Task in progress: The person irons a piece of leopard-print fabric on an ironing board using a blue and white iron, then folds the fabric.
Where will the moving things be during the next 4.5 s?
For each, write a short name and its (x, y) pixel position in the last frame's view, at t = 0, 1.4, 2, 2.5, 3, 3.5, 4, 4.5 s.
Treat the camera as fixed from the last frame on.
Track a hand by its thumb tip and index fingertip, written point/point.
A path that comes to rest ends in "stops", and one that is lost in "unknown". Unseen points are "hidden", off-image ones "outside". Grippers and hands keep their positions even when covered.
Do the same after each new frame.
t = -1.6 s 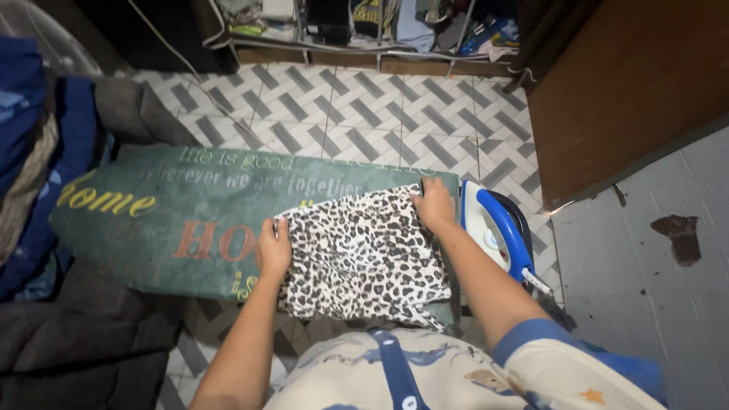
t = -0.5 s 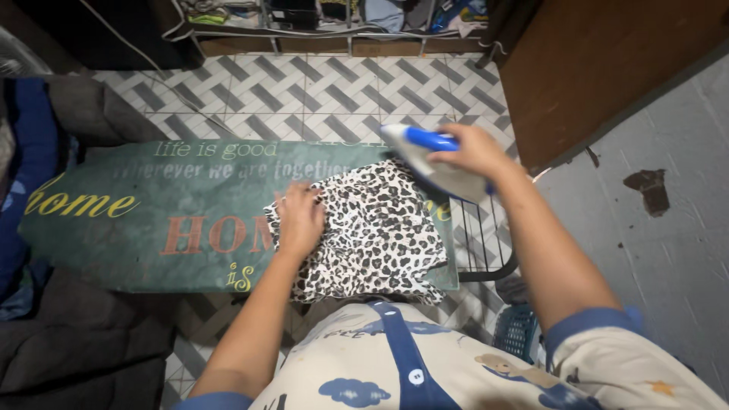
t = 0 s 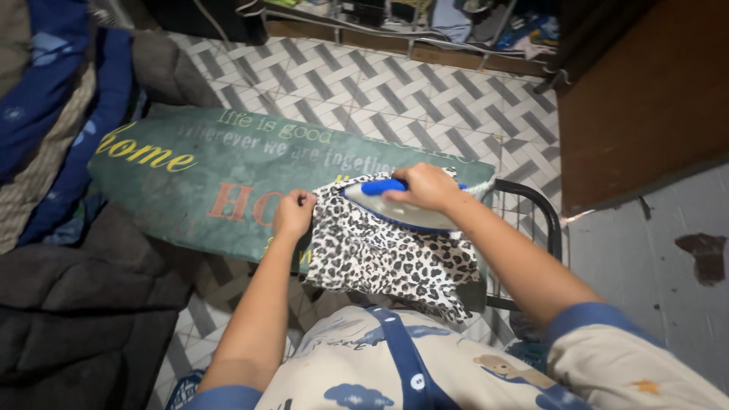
blue and white iron: (401, 205) (409, 202) (421, 213) (435, 234) (419, 239) (404, 239) (398, 242) (449, 265)
left hand: (312, 200)/(308, 201) (315, 198)/(306, 198) (314, 196)/(305, 196) (326, 227)/(311, 231) (324, 222)/(313, 230) (325, 218)/(315, 226) (325, 218)/(315, 221) (321, 220)/(313, 228)
right hand: (387, 200)/(394, 186) (389, 202)/(394, 185) (403, 212)/(407, 194) (425, 235)/(427, 215) (401, 237)/(409, 223) (387, 236)/(390, 216) (379, 240)/(385, 223) (442, 264)/(439, 244)

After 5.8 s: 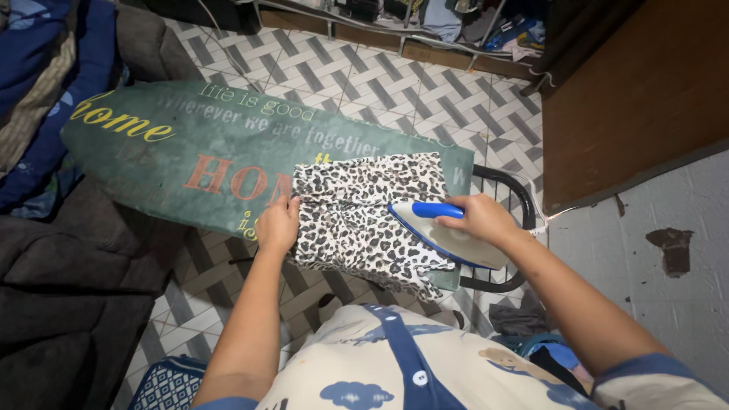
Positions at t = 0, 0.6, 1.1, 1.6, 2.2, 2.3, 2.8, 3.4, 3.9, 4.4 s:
blue and white iron: (450, 231) (424, 252) (378, 241) (447, 241) (432, 225) (461, 215) (418, 177) (371, 178) (391, 180) (385, 187)
left hand: (297, 197)/(288, 206) (298, 199)/(288, 210) (298, 199)/(289, 211) (298, 199)/(288, 208) (301, 201)/(287, 200) (302, 198)/(288, 199) (297, 175)/(290, 178) stops
right hand: (432, 227)/(438, 208) (422, 253)/(417, 233) (360, 241)/(370, 228) (430, 245)/(436, 227) (415, 230)/(418, 210) (444, 215)/(446, 197) (404, 168)/(412, 157) (354, 174)/(367, 164) (373, 181)/(376, 162) (367, 185)/(376, 168)

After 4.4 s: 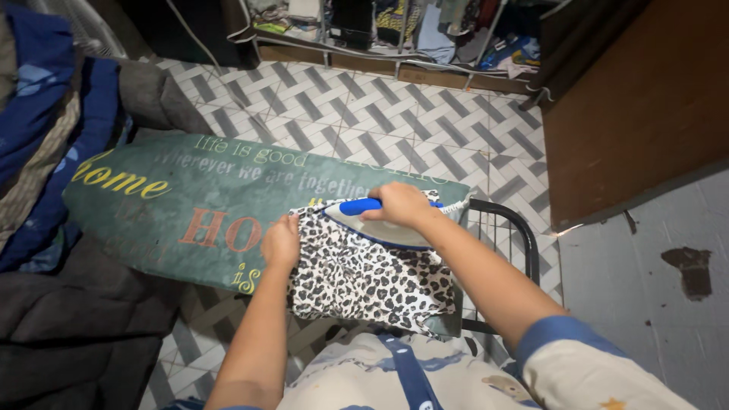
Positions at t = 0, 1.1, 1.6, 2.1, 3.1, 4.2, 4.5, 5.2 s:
leopard-print fabric shorts: (370, 264) (374, 252) (374, 257) (371, 255) (366, 250) (395, 215) (442, 91) (364, 213)
blue and white iron: (382, 222) (398, 258) (369, 251) (425, 263) (500, 234) (516, 249) stops
left hand: (295, 214)/(290, 222) (297, 234)/(287, 236) (296, 233)/(288, 240) (294, 234)/(286, 238) (292, 192)/(299, 196) (365, 160)/(365, 154) (326, 48)/(343, 21) (344, 263)/(354, 242)
right hand: (364, 223)/(372, 203) (384, 261)/(388, 243) (348, 249)/(353, 233) (409, 263)/(421, 249) (501, 203)/(518, 211) (519, 108)/(508, 117) (610, 65)/(596, 66) (439, 247)/(440, 236)

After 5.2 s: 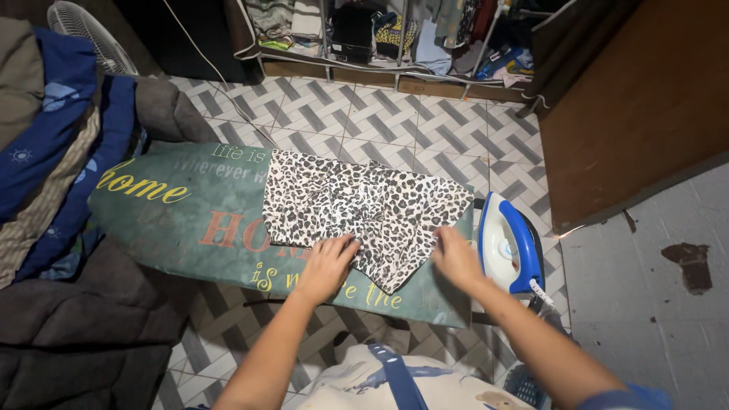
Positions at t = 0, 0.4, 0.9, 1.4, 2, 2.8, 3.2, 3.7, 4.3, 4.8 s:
leopard-print fabric shorts: (364, 216) (348, 229) (347, 235) (351, 245) (351, 91) (364, 227) (367, 234) (368, 229) (370, 231) (362, 222)
left hand: (346, 263)/(355, 243) (308, 267)/(319, 257) (293, 259)/(260, 256) (291, 264)/(279, 266) (258, 79)/(231, 59) (293, 231)/(276, 217) (300, 220)/(300, 211) (307, 217)/(303, 217) (314, 203)/(299, 204) (303, 182)/(294, 185)
right hand: (437, 248)/(438, 237) (426, 270)/(424, 269) (435, 239)/(435, 224) (380, 201)/(396, 192) (428, 56)/(433, 48) (434, 254)/(441, 256) (398, 196)/(398, 173) (431, 208)/(434, 207) (413, 193)/(413, 186) (413, 170)/(413, 170)

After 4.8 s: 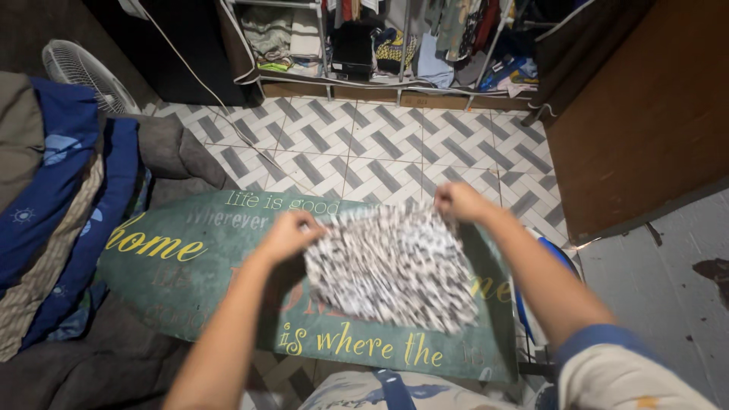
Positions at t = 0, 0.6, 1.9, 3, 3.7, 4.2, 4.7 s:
leopard-print fabric shorts: (390, 268) (375, 204) (397, 278) stops
left hand: (324, 233)/(314, 235) (279, 172)/(281, 163) (393, 276)/(391, 250) (327, 242)/(317, 241) (373, 293)/(371, 266) (331, 283)/(311, 258) (380, 325)/(379, 307)
right hand: (438, 206)/(437, 204) (484, 146)/(477, 139) (394, 275)/(392, 243) (407, 279)/(418, 244) (385, 323)/(388, 286) (460, 343)/(458, 329) (416, 330)/(408, 298)

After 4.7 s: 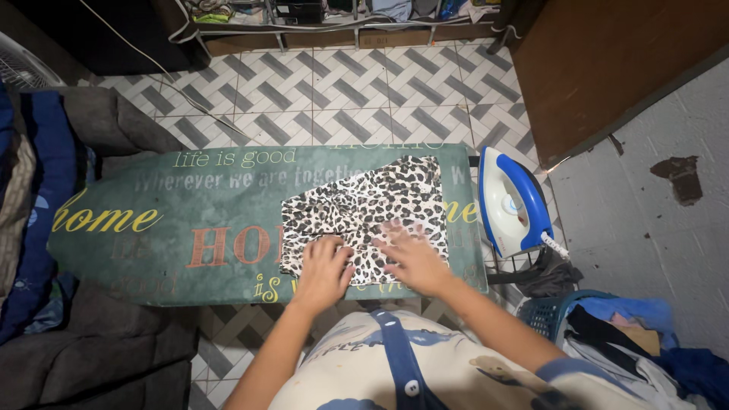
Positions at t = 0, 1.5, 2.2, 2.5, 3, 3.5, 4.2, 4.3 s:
leopard-print fabric shorts: (367, 224) (373, 232) (364, 124) (370, 200) (363, 208) stops
left hand: (351, 268)/(348, 251) (306, 194)/(293, 188) (277, 145)/(280, 137) (300, 241)/(306, 234) (394, 272)/(395, 247) (418, 264)/(419, 260) (325, 259)/(326, 249) (306, 258)/(305, 251)
right hand: (386, 268)/(375, 239) (413, 163)/(415, 160) (470, 123)/(470, 109) (450, 242)/(442, 241) (446, 252)/(439, 247) (450, 263)/(446, 257) (438, 231)/(441, 229) (437, 231)/(441, 231)

